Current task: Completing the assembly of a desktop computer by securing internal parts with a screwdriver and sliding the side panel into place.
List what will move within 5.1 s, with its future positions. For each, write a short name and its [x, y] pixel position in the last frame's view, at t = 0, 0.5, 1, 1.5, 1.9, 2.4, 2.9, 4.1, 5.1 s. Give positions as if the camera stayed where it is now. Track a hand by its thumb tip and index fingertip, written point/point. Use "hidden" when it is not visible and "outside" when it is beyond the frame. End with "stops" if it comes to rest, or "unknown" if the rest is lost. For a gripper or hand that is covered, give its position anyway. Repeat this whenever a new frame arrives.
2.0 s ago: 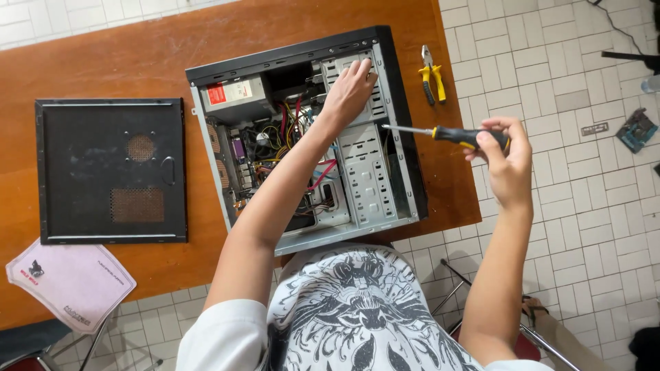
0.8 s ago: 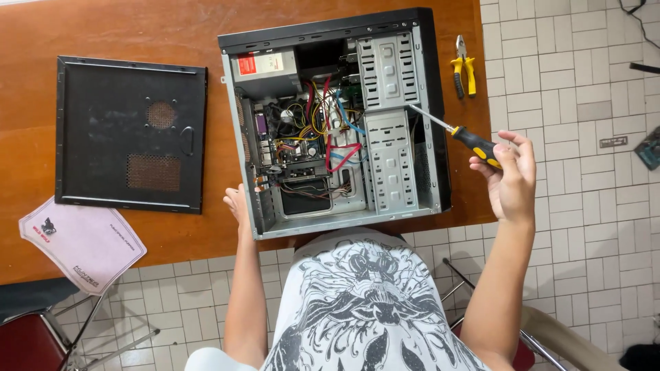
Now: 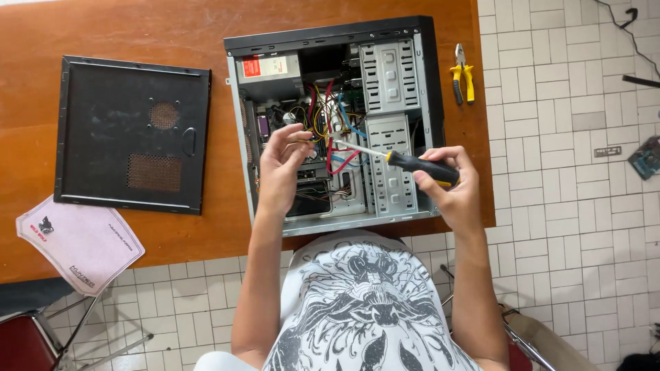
black and yellow screwdriver: [398, 160] [386, 166] [382, 165] [395, 154] [425, 116] [444, 51] [437, 48] [425, 50] [422, 51]
left hand: [306, 146]/[301, 124] [313, 151]/[307, 135] [311, 154]/[304, 136] [327, 155]/[319, 140] [336, 124]/[327, 103] [352, 82]/[351, 85] [352, 84]/[351, 86] [349, 87]/[344, 76] [253, 125]/[232, 110]
right hand: [417, 171]/[433, 159] [406, 181]/[423, 165] [403, 178]/[421, 161] [427, 151]/[437, 142] [447, 117]/[467, 103] [444, 52]/[457, 32] [439, 49]/[447, 32] [424, 33]/[445, 18] [433, 53]/[425, 24]

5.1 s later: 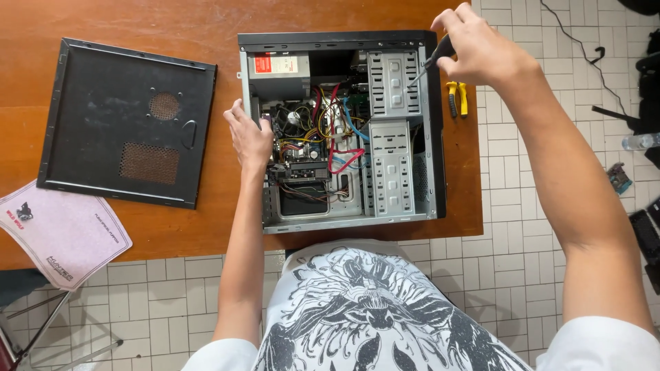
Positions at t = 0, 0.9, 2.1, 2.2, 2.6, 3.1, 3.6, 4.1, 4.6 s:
right hand: [443, 60]/[437, 33] [442, 61]/[441, 30] [437, 62]/[446, 38] [436, 53]/[446, 38] [436, 63]/[444, 41] [435, 52]/[449, 32] [438, 60]/[440, 49] [435, 56]/[443, 46] [445, 74]/[450, 55]

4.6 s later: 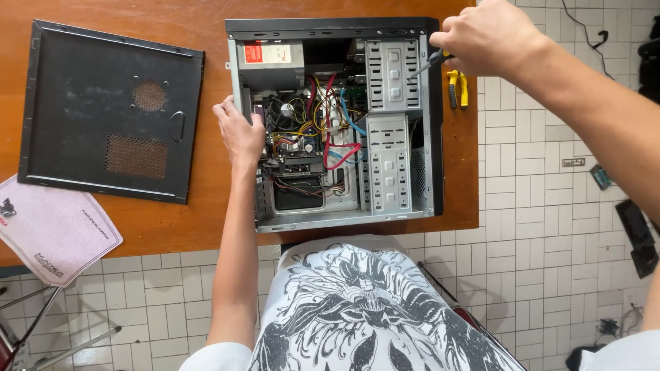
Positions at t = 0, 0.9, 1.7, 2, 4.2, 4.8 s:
black and yellow screwdriver: [435, 58] [436, 55] [519, 117] [464, 183] stops
left hand: [253, 113]/[233, 99] [255, 110]/[232, 99] [198, 201]/[187, 191] [199, 184]/[187, 177] unknown
right hand: [447, 68]/[452, 47] [442, 61]/[450, 42] [516, 130]/[524, 125] [460, 192]/[467, 189] [476, 174]/[492, 169] [453, 89]/[434, 52]

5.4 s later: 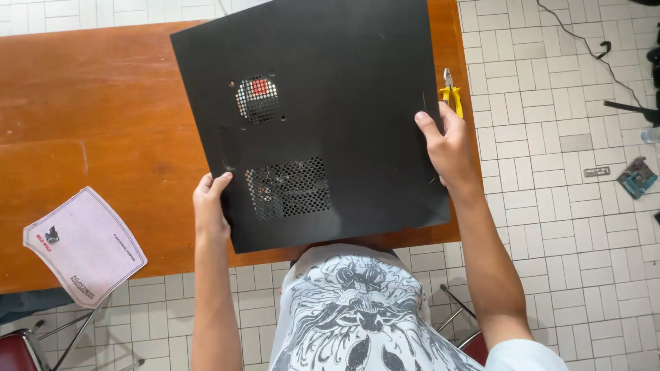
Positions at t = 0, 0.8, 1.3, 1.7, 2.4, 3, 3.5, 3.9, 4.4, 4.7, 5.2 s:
black vented side panel: [320, 124] [313, 145] [313, 147] [312, 146] [311, 146] [318, 145] [324, 145] stops
left hand: [231, 171]/[228, 174] [233, 177]/[228, 179] [235, 177]/[231, 179] [237, 178]/[233, 179] [303, 163]/[281, 135] [314, 164]/[293, 137] [320, 163]/[299, 137] stops
right hand: [424, 109]/[421, 110] [391, 136]/[392, 135] [389, 143]/[390, 143] [391, 144]/[394, 142] [333, 118]/[340, 89] [340, 120]/[344, 92] [345, 120]/[350, 92] stops

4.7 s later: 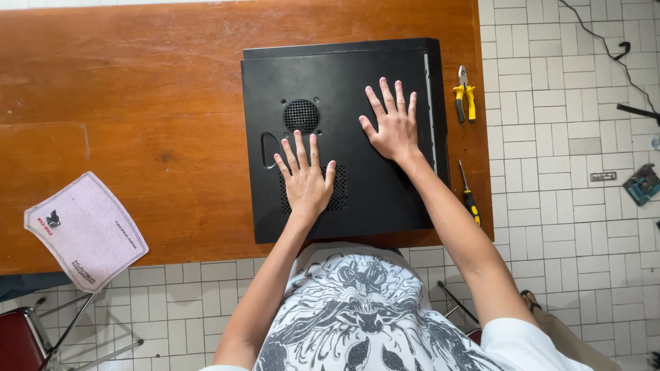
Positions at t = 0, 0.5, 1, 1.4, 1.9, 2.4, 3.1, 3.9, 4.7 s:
left hand: [335, 161]/[313, 134] [333, 163]/[312, 135] [309, 164]/[299, 137] [285, 159]/[241, 135] [288, 156]/[246, 135] [290, 156]/[248, 132] [273, 161]/[248, 130] [285, 154]/[246, 127] [281, 150]/[246, 127]
right hand: [360, 118]/[366, 88] [360, 118]/[365, 88] [371, 120]/[383, 89] [414, 124]/[437, 121] [422, 121]/[441, 121] [419, 123]/[442, 122] [420, 130]/[440, 128] stops

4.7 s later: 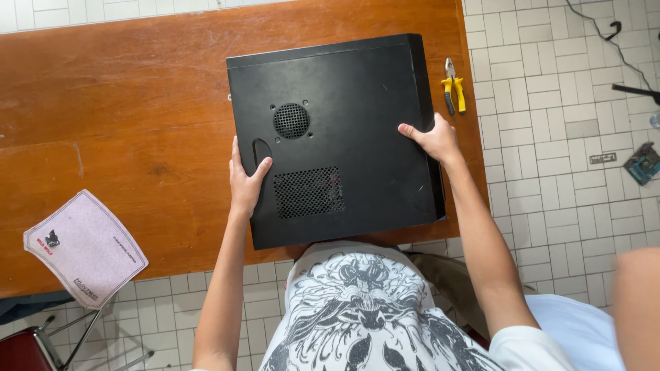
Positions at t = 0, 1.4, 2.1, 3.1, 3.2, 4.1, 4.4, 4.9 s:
black vented side panel: [331, 143] [329, 144] [311, 132] [319, 81] [326, 77] [345, 76] [348, 75] [338, 72]
desktop computer case: [336, 138] [334, 138] [317, 127] [320, 77] [328, 73] [345, 71] [347, 69] [334, 68]
left hand: [270, 156]/[234, 135] [294, 109]/[280, 76] [253, 93]/[235, 66] [260, 141]/[255, 143] [274, 143]/[267, 144] [232, 64]/[218, 57] [234, 92]/[225, 79] [251, 156]/[236, 147]
right hand: [407, 124]/[428, 125] [418, 206]/[441, 186] [384, 226]/[414, 202] [432, 99]/[446, 84] [446, 89]/[452, 86] [359, 177]/[388, 153] [387, 159]/[411, 128] [412, 113]/[417, 92]

